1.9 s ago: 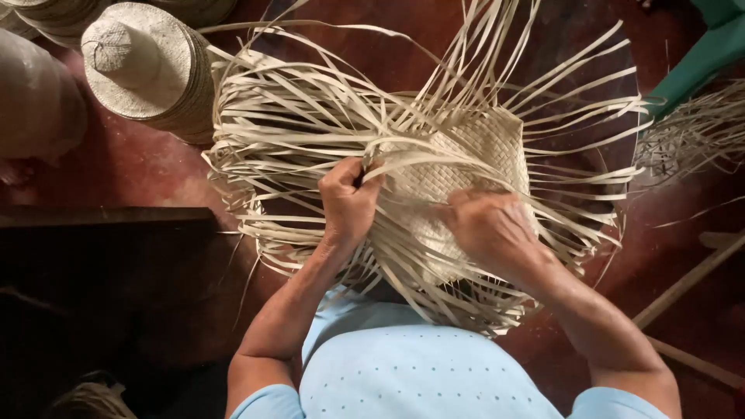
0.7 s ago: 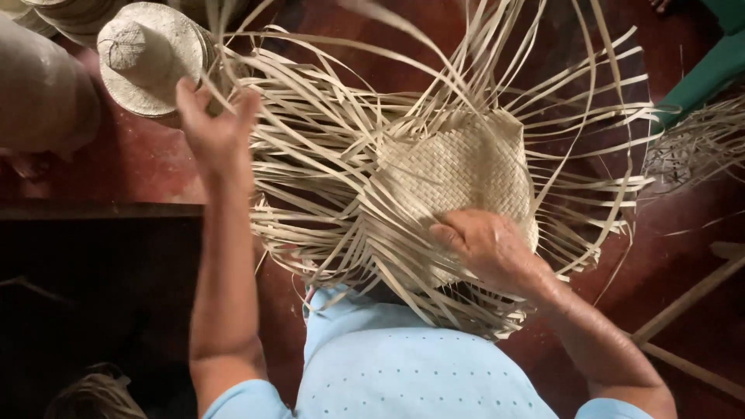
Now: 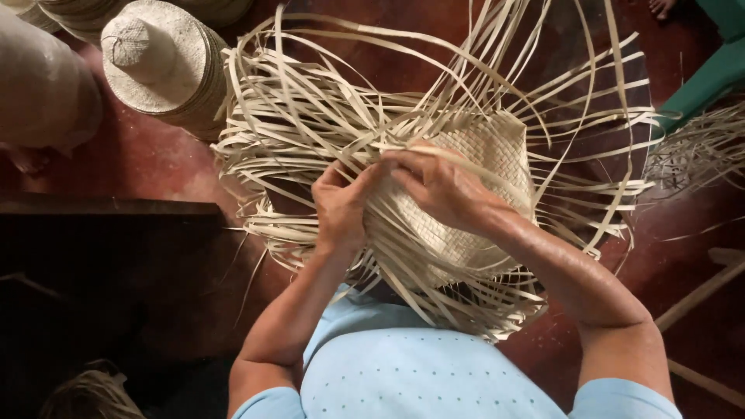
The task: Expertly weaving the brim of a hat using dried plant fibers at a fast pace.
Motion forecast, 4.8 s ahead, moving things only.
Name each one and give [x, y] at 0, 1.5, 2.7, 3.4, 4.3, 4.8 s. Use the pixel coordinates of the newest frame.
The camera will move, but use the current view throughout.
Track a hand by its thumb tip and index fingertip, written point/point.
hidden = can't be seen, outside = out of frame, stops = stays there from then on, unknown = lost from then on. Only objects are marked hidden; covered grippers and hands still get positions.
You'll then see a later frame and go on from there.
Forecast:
left hand: [394, 156]/[379, 156] [179, 286]/[38, 316] [373, 166]/[364, 170] [376, 184]/[373, 193] [373, 182]/[372, 191] [381, 177]/[383, 189]
right hand: [391, 179]/[382, 161] [384, 171]/[377, 167] [463, 151]/[477, 129] [404, 188]/[404, 193] [368, 161]/[360, 167] [383, 209]/[388, 211]

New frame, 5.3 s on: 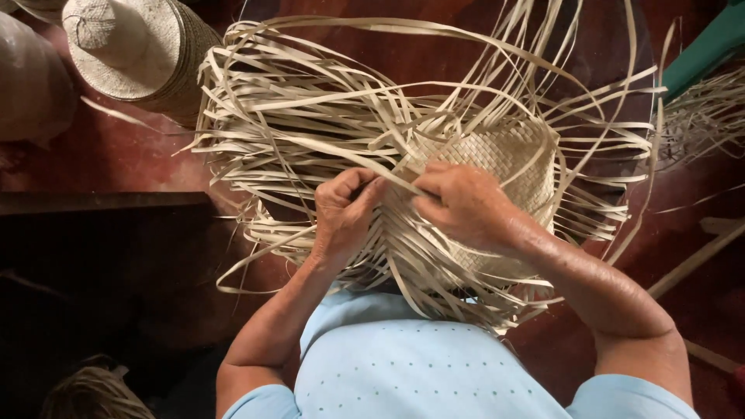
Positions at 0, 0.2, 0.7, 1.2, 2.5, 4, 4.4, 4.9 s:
left hand: [385, 178]/[387, 184] [390, 177]/[392, 181] [392, 181]/[386, 187] [385, 168]/[386, 178] [388, 166]/[377, 193] [400, 167]/[398, 174] [404, 168]/[399, 176] [394, 170]/[392, 176]
right hand: [417, 209]/[431, 212] [407, 207]/[412, 209] [400, 168]/[377, 174] [385, 161]/[384, 170] [415, 197]/[411, 202] [434, 224]/[454, 222] [416, 189]/[423, 198] [421, 167]/[430, 191]

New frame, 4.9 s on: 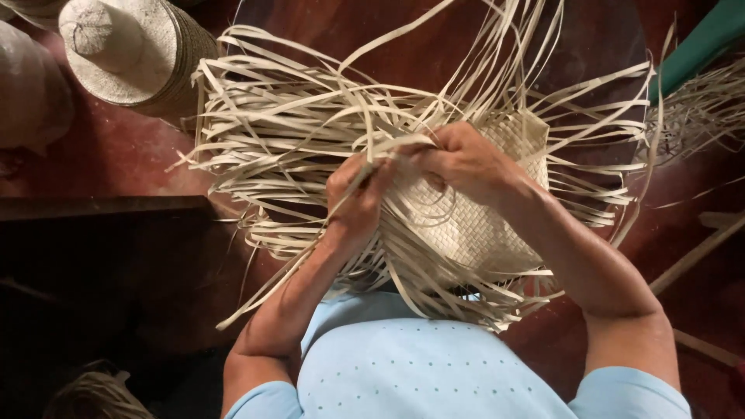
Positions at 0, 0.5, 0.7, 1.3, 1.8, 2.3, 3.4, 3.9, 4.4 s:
left hand: [389, 166]/[388, 172] [388, 165]/[375, 193] [390, 164]/[384, 176] [390, 159]/[389, 176] [402, 160]/[401, 167] [400, 167]/[391, 176] outside/[181, 18] [374, 184]/[377, 176] [396, 159]/[384, 174]
right hand: [416, 162]/[425, 186] [418, 181]/[418, 187] [416, 186]/[401, 170] [411, 204]/[431, 198] [537, 249]/[617, 181] [469, 235]/[482, 235] [438, 231]/[449, 241] [413, 170]/[388, 161] [398, 156]/[385, 151]

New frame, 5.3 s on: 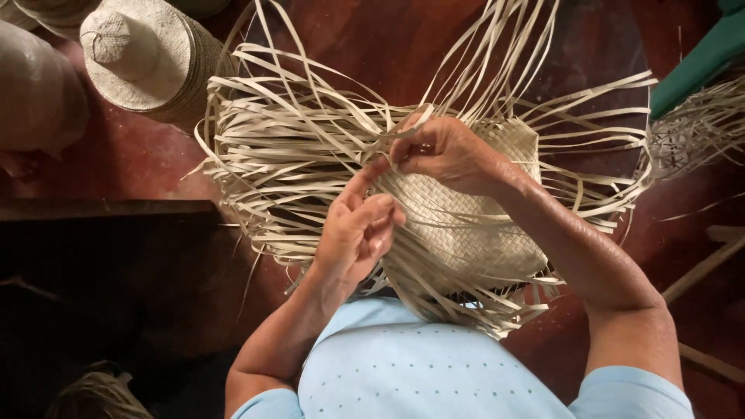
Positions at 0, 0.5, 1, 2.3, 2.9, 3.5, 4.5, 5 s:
left hand: [390, 202]/[389, 161] [384, 196]/[381, 167] [77, 226]/[17, 285] [363, 193]/[359, 195] [369, 191]/[370, 200] [373, 180]/[373, 185] [374, 180]/[375, 186] [377, 186]/[377, 189]
right hand: [401, 169]/[391, 167] [396, 171]/[384, 171] [399, 164]/[393, 164] [360, 177]/[351, 186] [378, 196]/[365, 205] [404, 205]/[422, 206] [399, 194]/[399, 209] [393, 205]/[395, 197]

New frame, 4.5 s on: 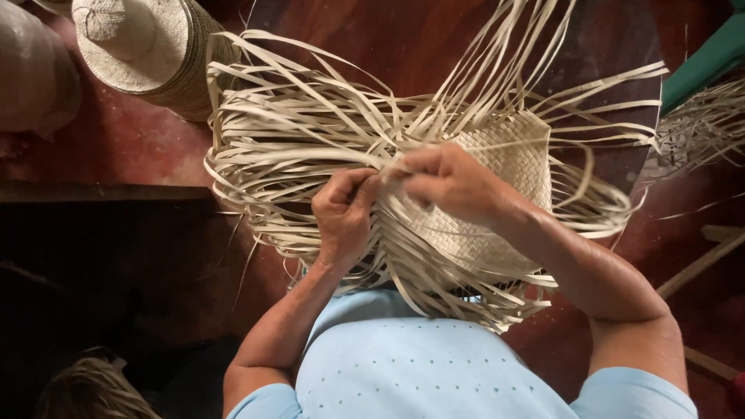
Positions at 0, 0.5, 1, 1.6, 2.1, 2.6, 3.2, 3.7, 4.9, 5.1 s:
left hand: [378, 173]/[379, 180] [381, 179]/[381, 183] [374, 170]/[377, 180] [386, 166]/[379, 191] [383, 170]/[378, 192] [391, 168]/[384, 188] [390, 165]/[382, 186] [387, 160]/[388, 174] [396, 156]/[393, 175] [394, 160]/[396, 165]
right hand: [404, 189]/[404, 204] [398, 200]/[400, 192] [378, 179]/[388, 184] [417, 188]/[425, 182] [408, 186]/[415, 204] [411, 190]/[420, 195] [388, 176]/[391, 176] [449, 211]/[455, 211] [407, 166]/[410, 171] [423, 171]/[415, 167]

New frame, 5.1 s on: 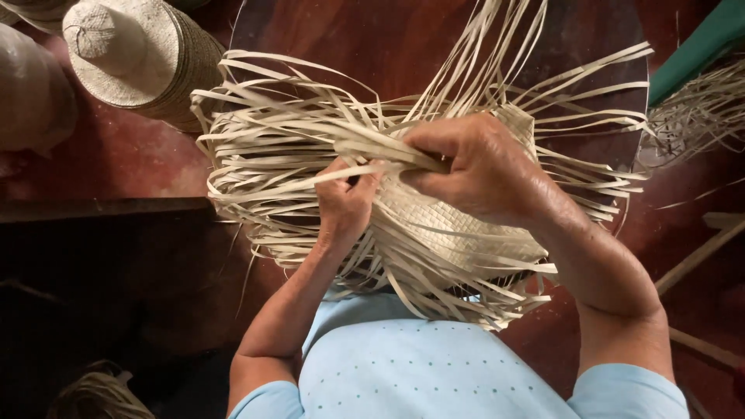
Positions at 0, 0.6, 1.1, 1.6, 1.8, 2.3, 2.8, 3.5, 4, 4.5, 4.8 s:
left hand: [383, 160]/[385, 165] [377, 168]/[377, 164] [385, 160]/[382, 185] [385, 164]/[387, 174] [387, 161]/[384, 187] [386, 161]/[387, 160] [391, 161]/[384, 170] [380, 153]/[377, 167] [193, 32]/[145, 42] [214, 207]/[198, 168] [353, 211]/[353, 214]
right hand: [409, 170]/[401, 167] [428, 220]/[435, 229] [407, 152]/[393, 134] [387, 156]/[389, 158] [390, 173]/[399, 176] [559, 137]/[612, 112] [429, 267]/[421, 263] [445, 234]/[458, 229] [464, 218]/[475, 224] [422, 167]/[403, 142] [398, 149]/[403, 152]

